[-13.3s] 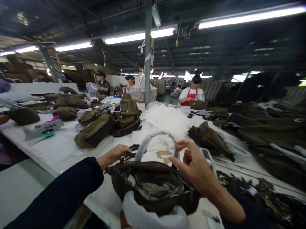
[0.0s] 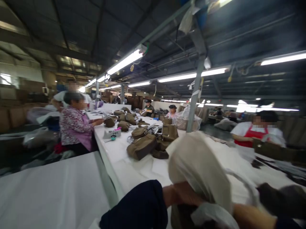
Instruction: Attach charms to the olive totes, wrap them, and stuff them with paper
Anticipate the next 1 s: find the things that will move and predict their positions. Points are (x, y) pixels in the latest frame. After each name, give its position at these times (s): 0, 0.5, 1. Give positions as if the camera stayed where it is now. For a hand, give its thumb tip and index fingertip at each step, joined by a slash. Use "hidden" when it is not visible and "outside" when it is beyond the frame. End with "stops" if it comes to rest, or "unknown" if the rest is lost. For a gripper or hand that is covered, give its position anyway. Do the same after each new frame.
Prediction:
olive tote bag with white-wrapped handles: (191, 215) (196, 221) (200, 228)

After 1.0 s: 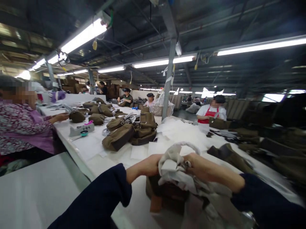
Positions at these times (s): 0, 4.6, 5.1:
olive tote bag with white-wrapped handles: (166, 191) (172, 184) (171, 184)
large off-white stuffing paper: (189, 178) (228, 177) (205, 172)
left hand: (166, 170)/(171, 166) (179, 182)/(194, 169) (185, 185)/(194, 172)

